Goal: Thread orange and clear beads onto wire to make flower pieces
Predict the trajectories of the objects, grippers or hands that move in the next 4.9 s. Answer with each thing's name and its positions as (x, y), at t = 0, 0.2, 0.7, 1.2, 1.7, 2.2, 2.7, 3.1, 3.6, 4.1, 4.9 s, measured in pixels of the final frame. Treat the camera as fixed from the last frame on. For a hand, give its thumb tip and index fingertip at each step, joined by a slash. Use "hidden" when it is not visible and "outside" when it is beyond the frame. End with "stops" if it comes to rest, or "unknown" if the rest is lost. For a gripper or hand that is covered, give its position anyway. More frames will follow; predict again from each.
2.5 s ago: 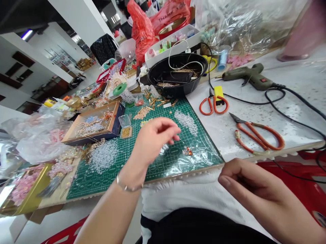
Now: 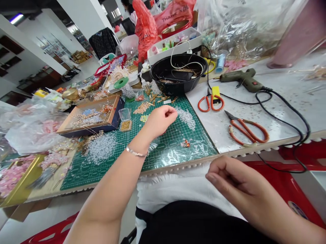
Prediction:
thin gold wire with orange and clear beads: (211, 168) (212, 168) (204, 179) (199, 181) (199, 181) (192, 183) (194, 178) (197, 174) (200, 168) (191, 182) hidden
small orange bead: hidden hidden hidden hidden hidden hidden hidden hidden (183, 171) (190, 182) hidden
left hand: (177, 117)/(177, 121) (191, 153)/(188, 156) (200, 187)/(195, 184) (193, 186)/(191, 183) (193, 186)/(192, 183) (190, 184)/(186, 191) (152, 138)/(155, 139) (150, 134)/(154, 136) (186, 173)/(180, 175) (195, 188)/(185, 175) (140, 137)/(144, 138)
right hand: (207, 174)/(212, 184) (213, 173)/(218, 183) (208, 186)/(212, 197) (203, 189)/(208, 200) (204, 186)/(207, 198) (194, 186)/(190, 185) (198, 180)/(196, 190) (194, 185)/(200, 200) (199, 184)/(205, 203) (199, 188)/(199, 202) (188, 186)/(197, 202)

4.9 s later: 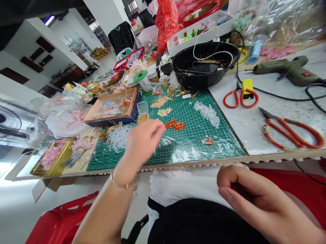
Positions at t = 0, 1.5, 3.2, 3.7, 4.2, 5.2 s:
thin gold wire with orange and clear beads: hidden (243, 175) (243, 203) (231, 191) (213, 186) (214, 195)
left hand: (163, 129)/(165, 131) (223, 184)/(216, 179) (229, 183)/(231, 174) (248, 206)/(244, 199) (228, 196)/(228, 189) (228, 204)/(229, 199)
right hand: (218, 184)/(228, 202) (234, 204)/(250, 214) (244, 200)/(240, 209) unknown

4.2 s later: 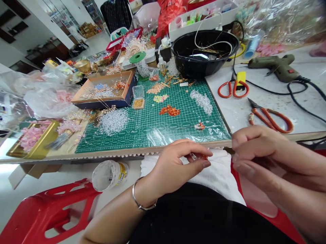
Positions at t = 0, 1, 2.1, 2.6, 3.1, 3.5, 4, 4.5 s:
thin gold wire with orange and clear beads: (203, 157) (203, 163) (200, 167) (201, 160) (205, 161) (213, 161) (214, 169) (214, 167)
left hand: (215, 164)/(215, 158) (214, 169)/(216, 164) (215, 172)/(217, 168) (206, 171)/(210, 145) (210, 168)/(204, 140) (210, 157)/(205, 162) (219, 177)/(210, 178) (217, 176)/(213, 178)

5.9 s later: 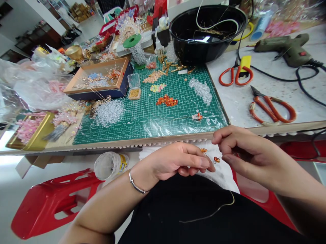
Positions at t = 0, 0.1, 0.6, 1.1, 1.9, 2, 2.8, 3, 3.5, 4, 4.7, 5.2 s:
thin gold wire with orange and clear beads: (212, 159) (212, 159) (213, 161) (212, 161) (214, 163) (214, 163) (214, 162) (214, 163) (215, 163) (215, 162) (218, 165) (218, 169)
left hand: (214, 165)/(212, 170) (215, 165)/(212, 170) (216, 166)/(214, 171) (215, 166)/(213, 171) (217, 168)/(214, 173) (217, 169)/(215, 173) (215, 166)/(214, 171) (215, 166)/(214, 172) (216, 166)/(215, 174) (216, 166)/(214, 172) (219, 169)/(216, 175) (219, 174)/(218, 178)
right hand: (222, 158)/(227, 160) (223, 159)/(228, 161) (225, 159)/(230, 163) (226, 158)/(227, 161) (230, 160)/(234, 167) (229, 161)/(233, 167) (225, 158)/(229, 164) (222, 157)/(228, 164) (232, 161)/(233, 167) (220, 159)/(226, 166) (232, 162)/(236, 169) (230, 170)/(233, 176)

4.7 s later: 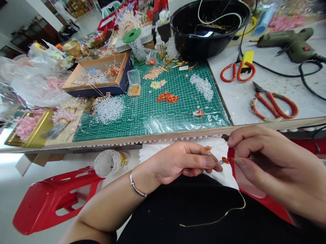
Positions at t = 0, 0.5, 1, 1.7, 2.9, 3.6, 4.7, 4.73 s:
thin gold wire with orange and clear beads: (220, 160) (220, 164) (217, 162) (215, 161) (214, 157) (197, 129) stops
left hand: (222, 164)/(219, 170) (222, 169)/(220, 173) (219, 165)/(219, 172) (217, 162)/(215, 169) (218, 158)/(214, 163) (200, 131)/(204, 135) (202, 131)/(206, 135) (202, 131)/(207, 135)
right hand: (235, 156)/(239, 163) (232, 165)/(235, 171) (234, 158)/(225, 159) (232, 153)/(226, 154) (233, 156)/(226, 159) (203, 153)/(208, 160) (213, 151)/(218, 160) (213, 149)/(219, 157)

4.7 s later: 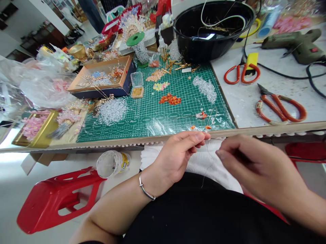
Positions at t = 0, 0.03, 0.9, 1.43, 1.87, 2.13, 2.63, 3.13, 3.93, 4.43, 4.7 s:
thin gold wire with orange and clear beads: (202, 130) (203, 130) (206, 132) (212, 139) (220, 152) (221, 157) (223, 162) (222, 164) (201, 132) (198, 131) (199, 130)
left hand: (206, 134)/(210, 138) (206, 134)/(211, 138) (210, 136)/(215, 143) (213, 143)/(213, 150) (225, 158)/(223, 164) (221, 160)/(224, 167) (232, 168)/(226, 175) (238, 181)/(229, 181) (211, 138)/(212, 143) (206, 136)/(209, 140) (204, 134)/(210, 139)
right hand: (217, 154)/(223, 164) (218, 153)/(223, 161) (210, 160)/(216, 174) (225, 135)/(218, 132) (225, 149)/(228, 155) unknown

